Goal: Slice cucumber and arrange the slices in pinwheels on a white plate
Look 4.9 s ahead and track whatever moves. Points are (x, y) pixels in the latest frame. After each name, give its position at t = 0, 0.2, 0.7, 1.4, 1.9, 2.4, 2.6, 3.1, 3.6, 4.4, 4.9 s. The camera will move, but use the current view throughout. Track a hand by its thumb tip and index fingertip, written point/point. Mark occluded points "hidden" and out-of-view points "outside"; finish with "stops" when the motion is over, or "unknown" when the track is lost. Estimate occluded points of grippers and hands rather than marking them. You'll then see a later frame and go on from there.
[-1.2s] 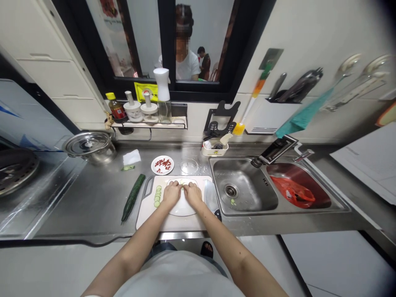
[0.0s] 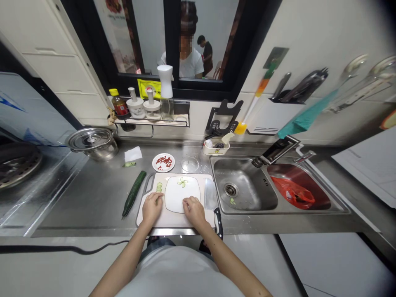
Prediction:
thin cucumber slice: (157, 200) (157, 200) (157, 200) (164, 196) (180, 188) (184, 193) (185, 192) (187, 194) (190, 196) stops
left hand: (159, 198)/(163, 195) (155, 200)/(157, 197) (156, 201)/(153, 199) (163, 194)/(162, 194) (179, 188)/(178, 184) (182, 187)/(183, 187) (184, 188)/(185, 188) (187, 193)/(186, 185) (191, 196)/(189, 188) (190, 193)/(192, 189) (189, 192)/(190, 190)
right hand: (185, 201)/(183, 203) (186, 202)/(184, 204) (188, 201)/(185, 203) (190, 198)/(187, 198) (184, 189)/(181, 189) (188, 190)/(187, 192) (189, 191)/(186, 192) (191, 193)/(189, 195) (194, 195)/(192, 198) (195, 196)/(194, 196) (194, 199)/(192, 197)

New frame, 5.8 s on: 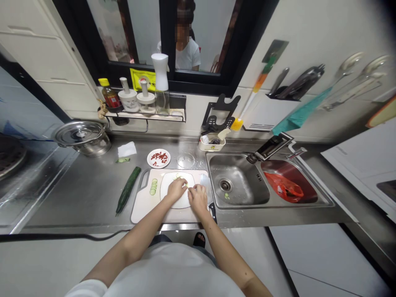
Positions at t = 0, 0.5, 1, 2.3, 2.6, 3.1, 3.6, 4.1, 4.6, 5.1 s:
thin cucumber slice: (152, 192) (152, 192) (152, 192) (152, 192) (152, 192) (154, 190) (167, 193) (173, 195) (173, 204) (174, 205)
left hand: (185, 186)/(187, 184) (186, 186)/(187, 184) (186, 186)/(187, 184) (151, 193)/(147, 190) (152, 192)/(148, 191) (154, 190)/(152, 191) (165, 191)/(163, 190) (167, 190)/(168, 190) (174, 200)/(174, 193) (176, 204)/(173, 196)
right hand: (190, 192)/(189, 190) (190, 191)/(189, 191) (191, 191)/(189, 189) (188, 200)/(185, 199) (188, 201)/(185, 200) (188, 200)/(184, 200) (176, 190)/(174, 186) (177, 191)/(175, 193) (177, 202)/(175, 205) (176, 207)/(176, 210)

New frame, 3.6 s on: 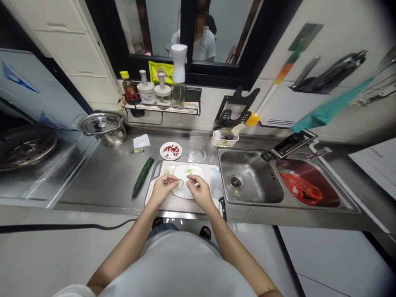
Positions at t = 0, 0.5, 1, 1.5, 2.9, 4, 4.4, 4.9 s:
thin cucumber slice: (180, 183) (186, 185) (186, 193) (186, 194) (195, 188) (199, 179) stops
left hand: (179, 181)/(176, 180) (181, 180)/(181, 181) (187, 190)/(186, 183) (189, 194)/(185, 186) (195, 187)/(190, 183) (196, 181)/(196, 180) (198, 185)/(200, 183) (199, 186)/(199, 183)
right hand: (189, 181)/(187, 178) (190, 181)/(188, 184) (190, 192)/(188, 195) (188, 196)/(188, 200) (198, 186)/(196, 188) (202, 179)/(201, 180) stops

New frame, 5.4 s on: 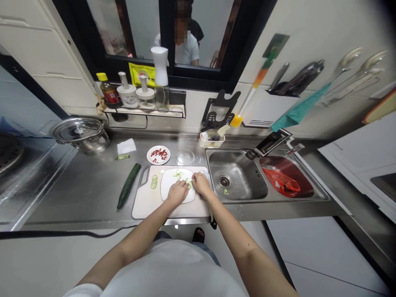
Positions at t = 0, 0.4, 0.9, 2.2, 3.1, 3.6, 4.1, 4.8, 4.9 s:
thin cucumber slice: (153, 186) (153, 186) (153, 186) (153, 186) (153, 186) (153, 186) (153, 186) (164, 190) (171, 193)
left hand: (189, 187)/(188, 186) (185, 187)/(188, 186) (185, 187)/(188, 186) (185, 188)/(189, 184) (180, 190)/(184, 187) (155, 190)/(157, 187) (153, 187)/(150, 184) (164, 189)/(164, 188) (170, 191)/(170, 190)
right hand: (194, 180)/(193, 179) (193, 182)/(193, 181) (193, 182)/(192, 181) (191, 184)/(192, 184) (192, 184)/(192, 181) (193, 188)/(191, 185) (192, 191)/(189, 189) (186, 194)/(183, 190) (182, 194)/(179, 190)

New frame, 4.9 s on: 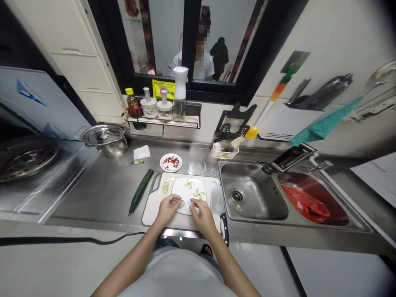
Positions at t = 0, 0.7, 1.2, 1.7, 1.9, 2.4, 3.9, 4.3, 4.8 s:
left hand: (180, 201)/(180, 200) (187, 200)/(185, 203) (184, 198)/(184, 203) (186, 204)/(183, 197) (186, 205)/(183, 197) (187, 201)/(184, 192) (183, 203)/(185, 203) stops
right hand: (193, 205)/(190, 201) (192, 203)/(189, 207) stops

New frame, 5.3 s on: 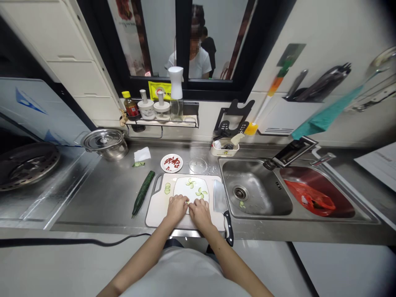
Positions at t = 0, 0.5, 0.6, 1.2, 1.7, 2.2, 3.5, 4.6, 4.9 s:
thin cucumber slice: (167, 191) (167, 191) (167, 191) (167, 189) (167, 191) (180, 191) (184, 191) (186, 192) (188, 192)
left hand: (186, 203)/(188, 202) (170, 190)/(167, 186) (168, 190)/(165, 187) (166, 190)/(166, 189) (165, 191)/(165, 189) (180, 188)/(177, 184) (185, 189)/(182, 177) (188, 192)/(186, 180) (187, 193)/(184, 190)
right hand: (191, 206)/(189, 208) (192, 207)/(188, 205) (192, 207)/(188, 205) (191, 207)/(189, 206) (192, 206)/(190, 206) (189, 188)/(186, 186) (189, 191)/(186, 191) (190, 192)/(190, 196) (192, 192)/(192, 193)

